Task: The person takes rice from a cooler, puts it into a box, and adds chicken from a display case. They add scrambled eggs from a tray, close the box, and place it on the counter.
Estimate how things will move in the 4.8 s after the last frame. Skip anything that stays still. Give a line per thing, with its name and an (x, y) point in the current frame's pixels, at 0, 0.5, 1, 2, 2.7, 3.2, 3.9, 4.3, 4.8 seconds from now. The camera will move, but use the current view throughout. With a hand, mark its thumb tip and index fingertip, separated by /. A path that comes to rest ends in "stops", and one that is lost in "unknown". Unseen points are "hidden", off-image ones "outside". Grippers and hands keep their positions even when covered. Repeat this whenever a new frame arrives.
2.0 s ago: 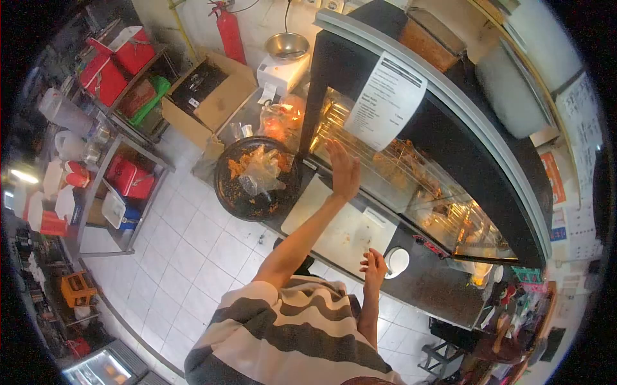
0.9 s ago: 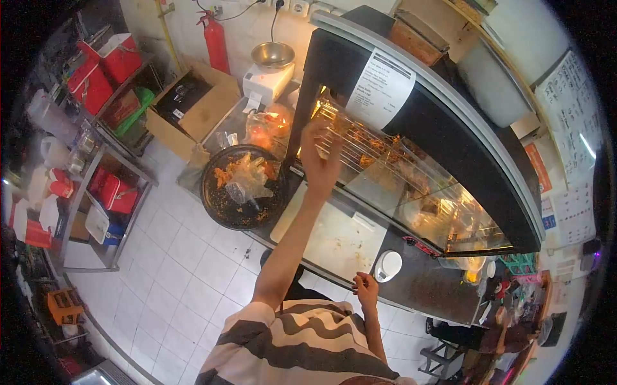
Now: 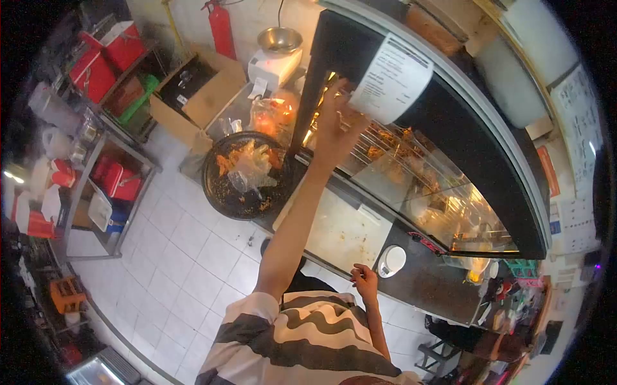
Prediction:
large orange and white takeout box: hidden hidden hidden hidden hidden (44, 178) (76, 258) (136, 329) (229, 363)
sliding glass door: (397, 188) (397, 188) (396, 171) hidden hidden hidden (373, 158) stops
left hand: (369, 120)/(349, 83) (344, 171)/(322, 128) (307, 217)/(290, 183) (179, 281)/(161, 271) (72, 262)/(66, 261) (49, 271)/(47, 274) (50, 273)/(45, 245) (95, 350)/(107, 353) (186, 384)/outside
right hand: (355, 271)/(355, 266) (349, 280)/(352, 275) (388, 191)/(403, 169) (272, 190)/(276, 185) (87, 219)/(88, 215) (39, 195)/(40, 188) (48, 254)/(51, 254) (116, 347)/(114, 341) outside

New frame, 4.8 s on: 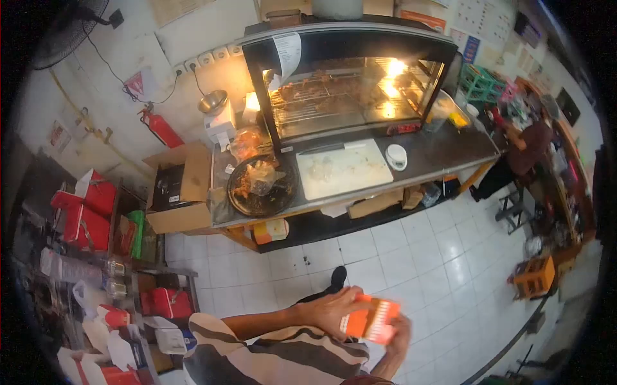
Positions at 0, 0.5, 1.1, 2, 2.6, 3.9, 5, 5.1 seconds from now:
large orange and white takeout box: (371, 320) (429, 224) (433, 144) stops
wrapped white rice ball: hidden hidden hidden hidden hidden (65, 193) (143, 225) (167, 228)
wrapped white rice ball: hidden hidden hidden hidden hidden (72, 169) (174, 230) (199, 237)
left hand: (350, 334)/(374, 303) (441, 211)/(449, 170) (393, 203)/(363, 190) (144, 239)/(140, 235) (84, 209)/(88, 208) (62, 186)/(62, 188) (133, 224)/(141, 216) (153, 222)/(164, 220)
right hand: (390, 323)/(388, 311) (443, 208)/(436, 206) (450, 153)/(453, 148) (170, 176)/(167, 174) (80, 191)/(76, 185) (73, 170)/(71, 173) (183, 225)/(180, 225) (211, 236)/(208, 232)

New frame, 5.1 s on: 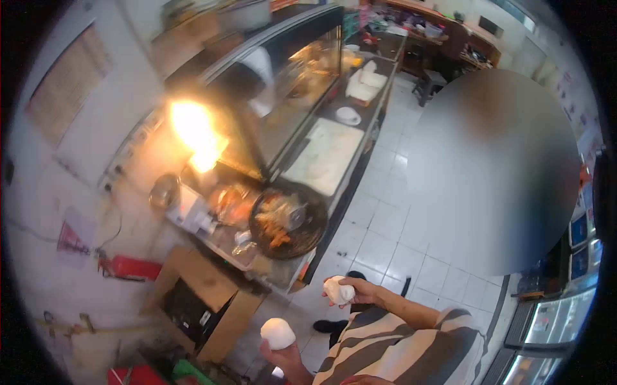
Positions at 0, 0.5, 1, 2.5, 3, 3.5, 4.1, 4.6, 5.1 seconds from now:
large orange and white takeout box: (362, 90) (362, 90) (362, 90) (362, 90) (362, 90) (362, 90) (361, 93) (350, 102) (345, 105)
wrapped white rice ball: (278, 333) (391, 165) (374, 85) (363, 94) stops
wrapped white rice ball: (338, 290) (439, 157) (406, 96) (373, 81) stops
sliding glass door: (284, 111) (284, 111) (284, 111) (284, 111) (284, 111) (284, 111) (292, 102) (313, 71) (313, 72)
left hand: (265, 343)/(265, 330) (385, 165)/(383, 165) (373, 84)/(367, 89) (343, 129)/(343, 127) (360, 117)/(358, 113) (302, 124)/(288, 126) (284, 110)/(276, 109) (325, 68)/(309, 73) (344, 121)/(336, 123)
right hand: (340, 279)/(328, 283) (436, 161)/(436, 155) (404, 98)/(405, 97) (337, 136)/(332, 145) (335, 105)/(324, 121) (360, 91)/(355, 96) (369, 93)/(370, 97) (366, 106)/(364, 107) (364, 104)/(365, 108)

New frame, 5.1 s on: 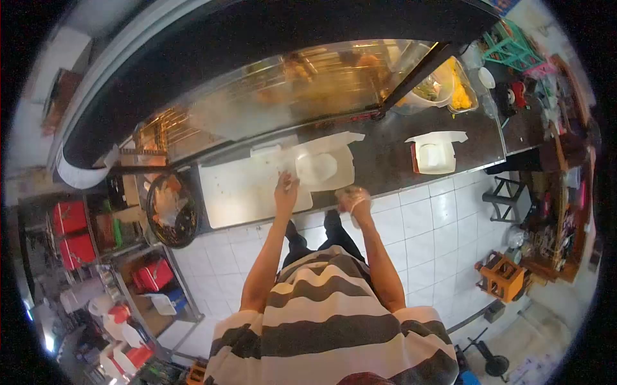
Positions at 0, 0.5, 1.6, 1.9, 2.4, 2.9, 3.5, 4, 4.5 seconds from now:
left hand: (295, 182)/(285, 172) (302, 174)/(298, 166) (207, 243)/(206, 235) (207, 245)/(205, 237) (187, 248)/(188, 240) (163, 246)/(167, 238) (172, 262)/(177, 257) (187, 269)/(192, 263) (186, 268)/(191, 263)
right hand: (335, 195)/(340, 195) (339, 198)/(341, 193) (296, 227)/(302, 223) (201, 208)/(194, 195) (131, 116)/(133, 105) (132, 100)/(134, 88) (134, 90)/(133, 79) stops

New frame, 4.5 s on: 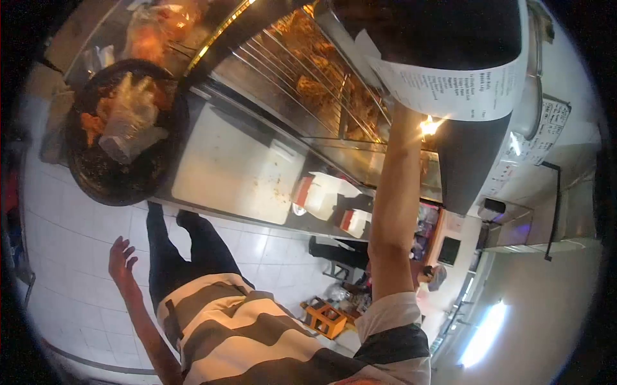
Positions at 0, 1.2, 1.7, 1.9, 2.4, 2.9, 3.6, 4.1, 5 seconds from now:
left hand: (119, 249)/(121, 238) (96, 247)/(100, 235) (98, 243)/(102, 232) (95, 245)/(100, 232) (94, 246)/(101, 233) (96, 248)/(102, 235) (90, 249)/(95, 236) (153, 191)/(169, 176) (280, 141)/(289, 129)
right hand: (407, 57)/(415, 51) (400, 55)/(408, 51) (403, 59)/(410, 56) (400, 59)/(407, 56) (402, 65)/(410, 62) (402, 62)/(409, 60) (399, 59)/(407, 58) (400, 53)/(408, 54) (437, 71)/(441, 76)

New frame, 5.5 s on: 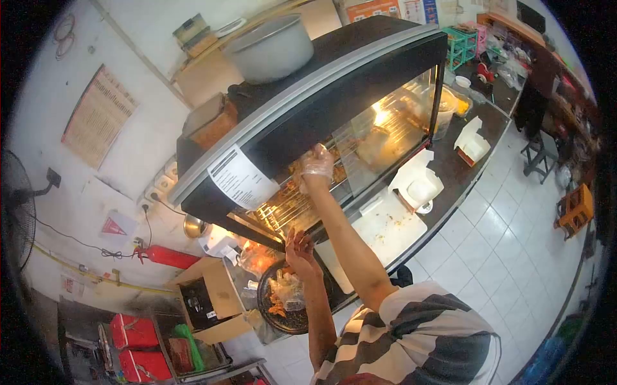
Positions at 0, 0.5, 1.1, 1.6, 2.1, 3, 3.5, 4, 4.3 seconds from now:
fried chicken piece: (307, 166) (396, 216) (425, 183) (428, 191) (426, 180) stops
left hand: (289, 242)/(292, 230) (325, 246)/(331, 236) (407, 208)/(402, 206) (414, 207)/(404, 199) (406, 220)/(395, 216) (388, 248)/(378, 246) (383, 249)/(374, 247) (380, 248)/(373, 247) (378, 246)/(372, 245)
right hand: (302, 153)/(309, 148) (398, 204)/(393, 199) (422, 184)/(423, 177) (423, 184)/(423, 181) (426, 182)/(422, 176) (441, 157)/(438, 156) (424, 189)/(427, 183) (439, 163)/(439, 161) (443, 157)/(441, 155)

